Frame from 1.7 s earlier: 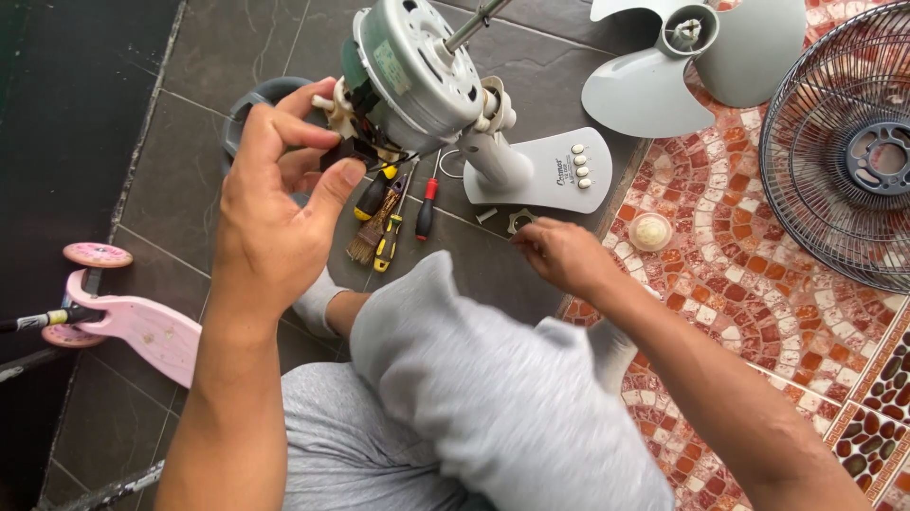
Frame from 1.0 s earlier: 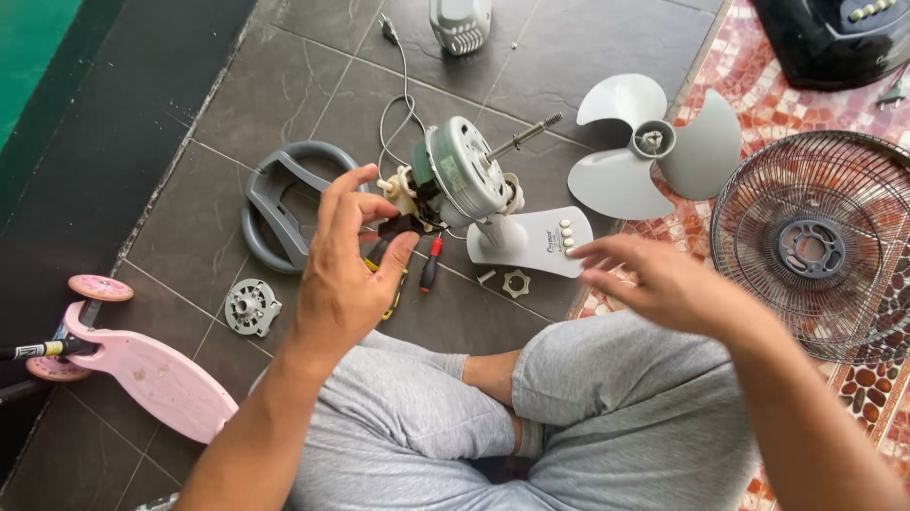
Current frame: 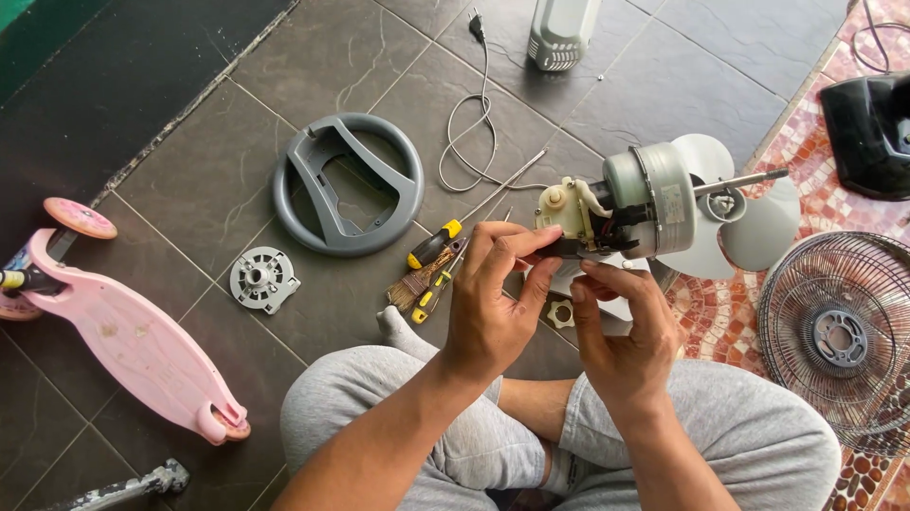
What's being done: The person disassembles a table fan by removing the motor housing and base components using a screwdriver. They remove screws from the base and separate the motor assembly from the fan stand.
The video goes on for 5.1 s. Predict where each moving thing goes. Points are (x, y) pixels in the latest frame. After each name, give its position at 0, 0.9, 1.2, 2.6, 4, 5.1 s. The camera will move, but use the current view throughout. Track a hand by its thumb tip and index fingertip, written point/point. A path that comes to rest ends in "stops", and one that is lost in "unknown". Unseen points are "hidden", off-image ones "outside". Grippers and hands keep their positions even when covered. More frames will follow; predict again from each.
grey table fan body with motor and base: (611, 234) (619, 246) (607, 242) (623, 238) (594, 302) (600, 303)
left hand: (556, 262)/(550, 230) (563, 265)/(548, 236) (562, 266)/(548, 235) (575, 296)/(545, 255) (513, 262)/(555, 261) (589, 238)/(592, 210)
right hand: (578, 282)/(591, 263) (627, 263)/(644, 253) (606, 270)/(619, 255) (564, 272)/(582, 248) (641, 254)/(570, 248) (620, 267)/(585, 273)

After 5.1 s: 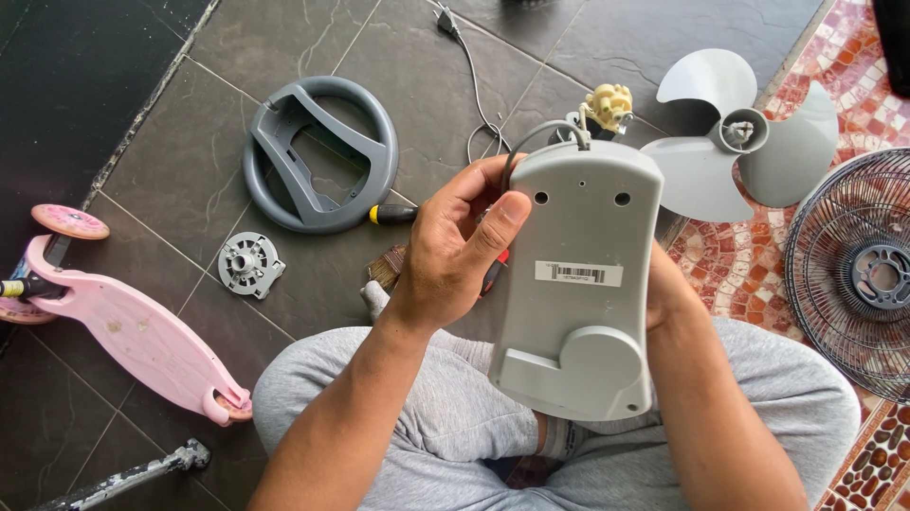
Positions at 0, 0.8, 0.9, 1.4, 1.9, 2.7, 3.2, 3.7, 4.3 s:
grey table fan body with motor and base: (580, 263) (625, 301) (635, 301) (653, 296) (634, 301) (638, 305) (635, 305) (609, 300) (619, 299)
left hand: (526, 200)/(544, 162) (630, 228)/(628, 196) (613, 234)/(620, 195) (591, 332)/(606, 255) (587, 315)/(593, 245) (600, 334)/(594, 254) (599, 332)/(596, 259) (536, 284)/(556, 235) (421, 217)/(413, 196)
right hand: (614, 215)/(577, 225) (729, 273)/(708, 198) (750, 273)/(713, 200) (790, 287)/(717, 202) (802, 308)/(704, 203) (775, 311)/(639, 214) (763, 306)/(636, 217) (700, 329)/(655, 234) (721, 326)/(668, 243)

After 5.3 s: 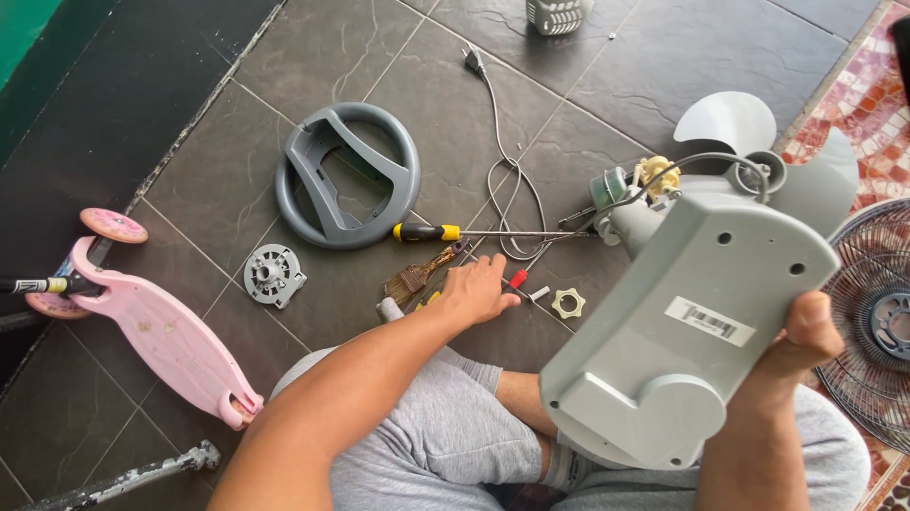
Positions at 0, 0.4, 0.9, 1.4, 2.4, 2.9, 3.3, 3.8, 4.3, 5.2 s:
grey table fan body with motor and base: (680, 305) (633, 316) (642, 328) (610, 318) (593, 305) (588, 308) (588, 300) (587, 286) (573, 281) (571, 274)
red and black screwdriver: (516, 281) (537, 304) hidden hidden hidden hidden hidden hidden hidden hidden
left hand: (507, 292)/(486, 262) (471, 307)/(458, 291) (469, 449)/(512, 385) (537, 473)/(601, 385) (584, 410)/(559, 378) (562, 428)/(570, 381) (586, 411)/(541, 380) (599, 406)/(555, 379) (557, 374)/(550, 350) (556, 393)/(562, 360)
right hand: (825, 304)/(756, 271) (733, 335)/(691, 254) (736, 338)/(690, 273) (690, 346)/(663, 287) (609, 338)/(626, 274) (612, 329)/(627, 274) (611, 321)/(625, 266) (607, 309)/(623, 255) (585, 302)/(611, 249) (577, 296)/(602, 247)

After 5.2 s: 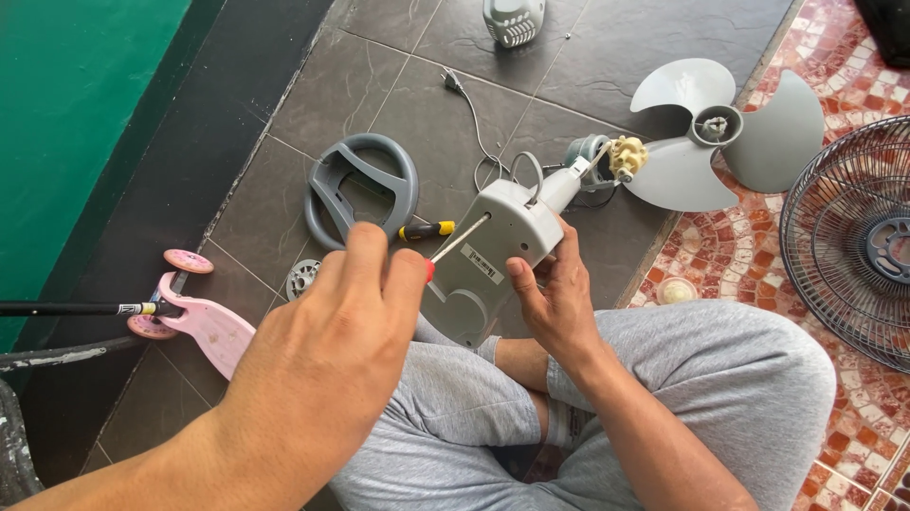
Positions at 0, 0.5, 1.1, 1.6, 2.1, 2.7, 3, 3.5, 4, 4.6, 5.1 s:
red and black screwdriver: (427, 267) (430, 259) (434, 260) (437, 259) (434, 262) (434, 258) (438, 264) (435, 261) (436, 261) (442, 257) (443, 256)
left hand: (414, 303)/(408, 274) (405, 297)/(401, 279) (427, 289)/(389, 286) (429, 293)/(397, 290) (447, 307)/(415, 270) (404, 302)/(405, 274) (409, 304)/(411, 282) (404, 310)/(408, 278) (401, 309)/(410, 276) (443, 295)/(413, 266) (445, 296)/(403, 267)

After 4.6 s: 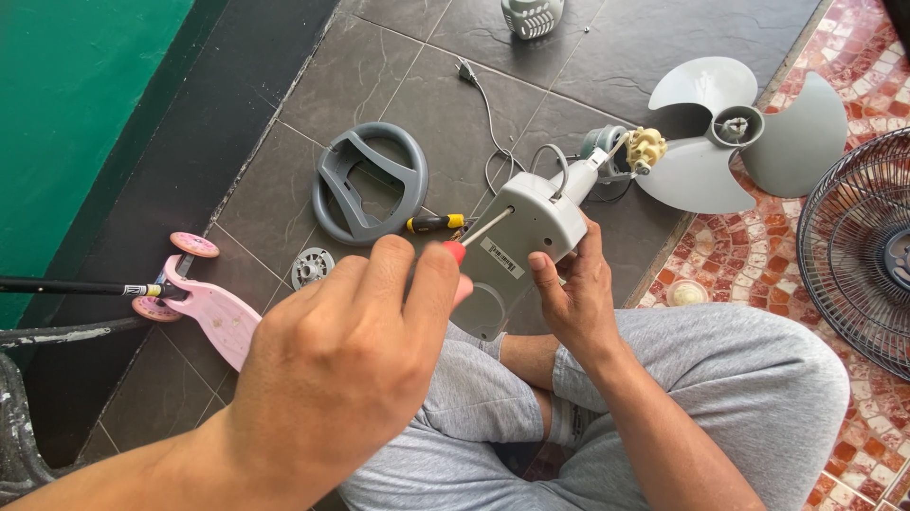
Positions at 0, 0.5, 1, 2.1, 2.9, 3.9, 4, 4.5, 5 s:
red and black screwdriver: (454, 251) (455, 251) (444, 259) (460, 244) (439, 235) (452, 240) (446, 245) (430, 231) (443, 247)
left hand: (454, 290)/(424, 260) (456, 290)/(415, 261) (448, 297)/(415, 267) (474, 300)/(454, 232) (455, 275)/(404, 173) (443, 298)/(441, 231) (441, 293)/(435, 212) (425, 293)/(401, 223) (414, 305)/(423, 243)

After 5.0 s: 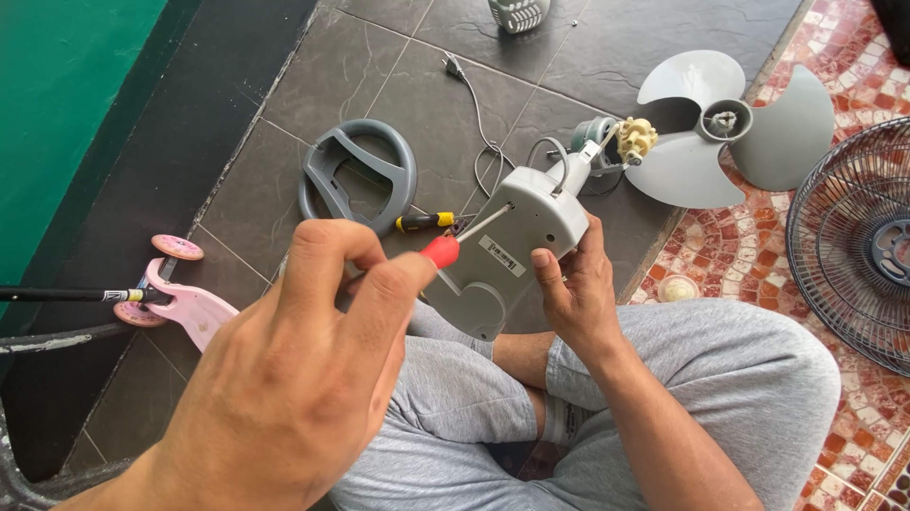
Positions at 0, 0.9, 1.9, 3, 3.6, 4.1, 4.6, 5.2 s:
grey table fan body with motor and base: (522, 230) (524, 229) (518, 231) (530, 209) (519, 231) (522, 234) (535, 230) (542, 230)
red and black screwdriver: (442, 251) (438, 250) (414, 273) (525, 218) (409, 192) (422, 223) (328, 152) (333, 189)
left hand: (413, 314)/(422, 248) (434, 302)/(402, 224) (383, 323)/(352, 279) (499, 225)/(494, 198) (415, 205)/(412, 195) (405, 226)/(395, 222) (330, 172)/(324, 166) (341, 209)/(339, 207)
right hand: (537, 250)/(559, 208) (540, 248)/(563, 208) (535, 255)/(558, 211) (527, 252)/(552, 212) (547, 241)/(559, 210) (555, 242)/(563, 206) (575, 243)/(582, 211) (586, 250)/(594, 220)

